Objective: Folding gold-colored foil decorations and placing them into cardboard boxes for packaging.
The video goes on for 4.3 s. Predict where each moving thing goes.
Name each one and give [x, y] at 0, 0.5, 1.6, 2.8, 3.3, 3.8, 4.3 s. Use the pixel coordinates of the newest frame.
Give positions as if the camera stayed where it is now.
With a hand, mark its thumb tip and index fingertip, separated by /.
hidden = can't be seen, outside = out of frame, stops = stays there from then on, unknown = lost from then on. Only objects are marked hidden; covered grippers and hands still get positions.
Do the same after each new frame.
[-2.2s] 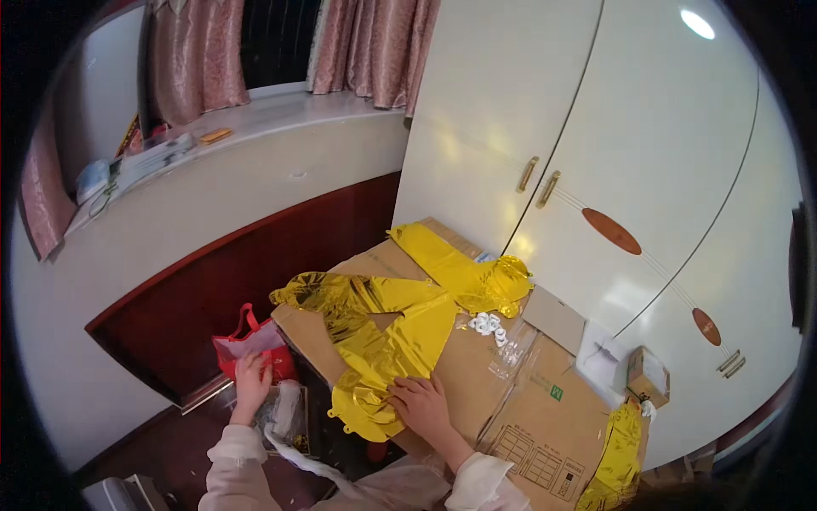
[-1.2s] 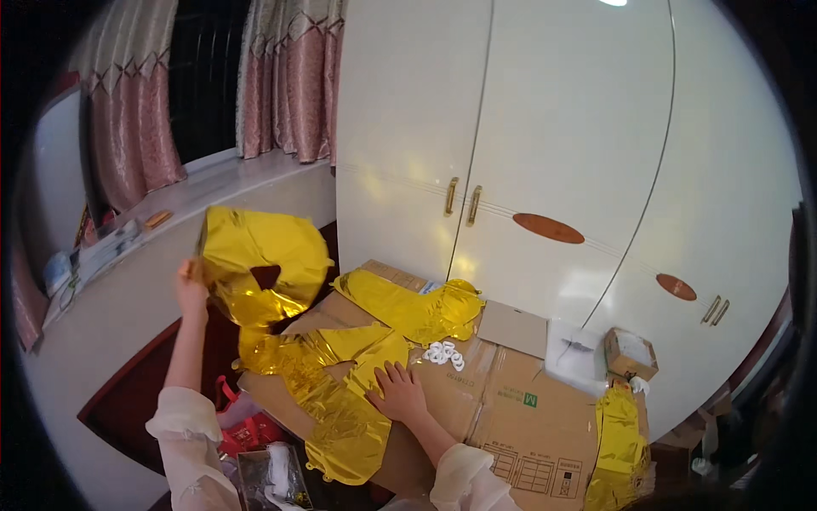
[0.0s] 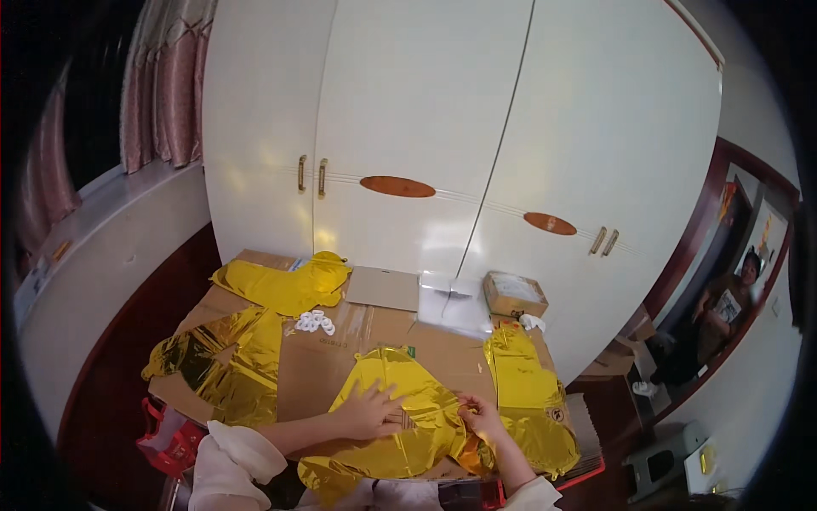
gold foil A-shaped balloon: [393, 411] [402, 404] [327, 417] stops
gold foil boot-shaped balloon: [526, 399] [526, 399] [527, 380] [516, 355] [413, 394] [408, 410] [400, 405]
left hand: [399, 431]/[401, 399] [385, 396]/[391, 366] [507, 403]/[511, 389] [483, 350]/[486, 357] [378, 355]/[372, 334] [397, 397]/[399, 362] [396, 407]/[398, 370]
right hand: [458, 411]/[457, 397] [468, 417]/[469, 400] [543, 408]/[535, 408] [493, 424]/[492, 404] [380, 460]/[380, 429] [457, 428]/[459, 410] [458, 433]/[458, 417]

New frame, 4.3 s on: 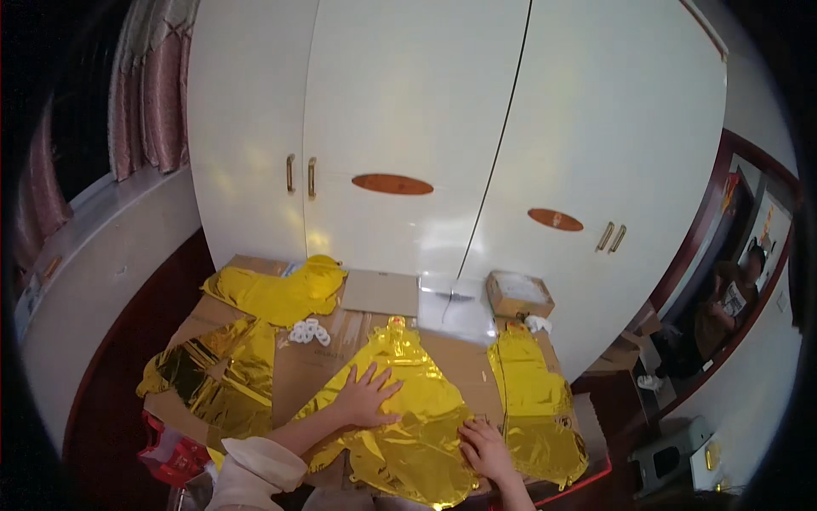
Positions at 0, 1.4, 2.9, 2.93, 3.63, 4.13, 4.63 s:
left hand: [398, 419]/[399, 381] [303, 311]/[299, 304] [293, 307]/[293, 303] [293, 308]/[293, 305] [282, 293]/[284, 298] [284, 293]/[286, 296] [289, 316]/[292, 297]
right hand: [463, 445]/[462, 429] [380, 394]/[372, 372] [299, 299]/[306, 298] [299, 299]/[306, 297] [305, 313]/[309, 311] stops

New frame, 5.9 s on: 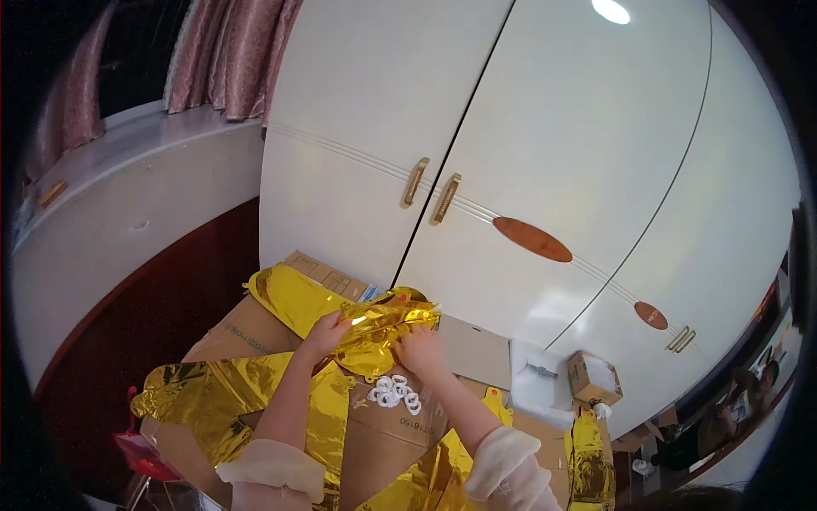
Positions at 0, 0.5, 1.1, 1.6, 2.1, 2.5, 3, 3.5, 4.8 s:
gold foil boot-shaped balloon: [364, 322] [346, 274] [206, 221] [418, 364] outside [612, 414] [507, 486] [494, 500] [481, 503]
left hand: [351, 322]/[344, 328] [314, 290]/[313, 291] [235, 259]/[226, 231] [424, 343]/[437, 327] [543, 434]/[535, 428] [602, 367]/[608, 354] outside outside outside/[458, 501]
right hand: [392, 343]/[404, 336] [394, 338]/[412, 321] [397, 336]/[415, 318] [487, 344]/[514, 273] [577, 420]/[568, 393] [673, 404]/[673, 395] outside outside [514, 494]/[515, 480]

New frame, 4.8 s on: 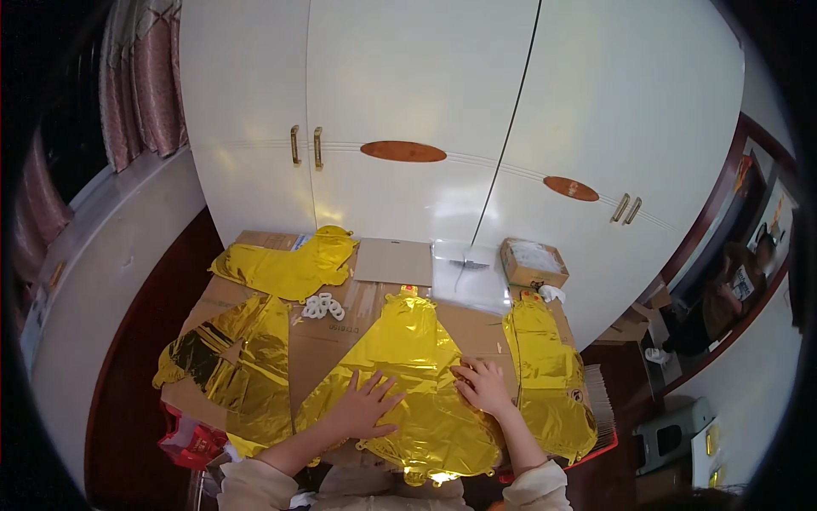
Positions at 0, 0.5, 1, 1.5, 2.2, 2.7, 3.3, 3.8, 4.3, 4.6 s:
left hand: [395, 429]/[402, 393] [396, 429]/[401, 391] [407, 395]/[406, 357] [408, 395]/[410, 356] [408, 395]/[410, 357] [407, 396]/[403, 362] [412, 384]/[409, 357] [424, 385]/[435, 368] stops
right hand: [459, 384]/[456, 369] [461, 379]/[456, 364] [452, 366]/[459, 347] [448, 364]/[459, 351] [455, 371]/[447, 362] [431, 376]/[430, 357] [427, 390]/[427, 352] [428, 395]/[431, 347] unknown

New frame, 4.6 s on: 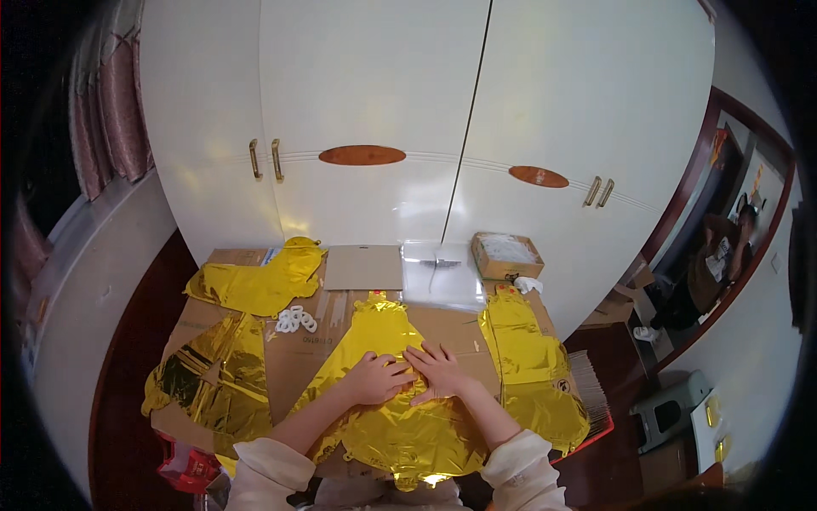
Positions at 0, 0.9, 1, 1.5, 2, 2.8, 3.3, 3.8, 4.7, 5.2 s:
gold foil boot-shaped balloon: [402, 402] [402, 402] [402, 402] [410, 405] [410, 404] [385, 400] stops
left hand: [399, 390]/[410, 376] [399, 412]/[415, 393] [398, 411]/[414, 392] [399, 417]/[416, 397] [402, 418]/[418, 398] [403, 435]/[420, 397] [402, 436]/[420, 397] unknown
right hand: [412, 407]/[407, 352] [415, 404]/[413, 350] [420, 401]/[428, 351] [476, 485]/[476, 484] [452, 476]/[452, 475] [393, 484]/[390, 473] [411, 468]/[409, 455] [420, 454]/[419, 435] [419, 456]/[421, 425] [418, 456]/[416, 432]

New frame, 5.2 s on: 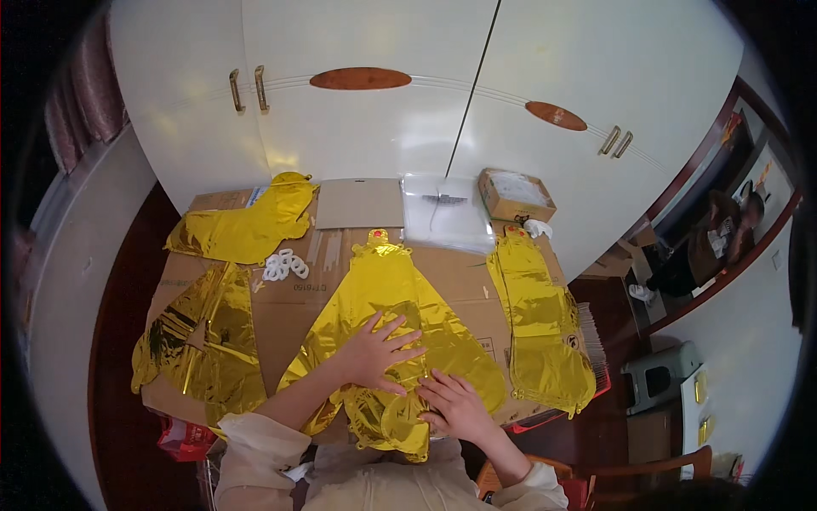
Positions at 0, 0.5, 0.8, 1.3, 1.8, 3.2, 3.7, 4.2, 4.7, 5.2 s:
right hand: [422, 416]/[420, 390] [422, 416]/[423, 384] [422, 416]/[425, 379] [424, 430]/[425, 406] [423, 435]/[423, 411] [435, 444]/[429, 431] [423, 392]/[425, 377] [452, 382]/[454, 358] [460, 384]/[467, 361] [476, 382]/[494, 352]

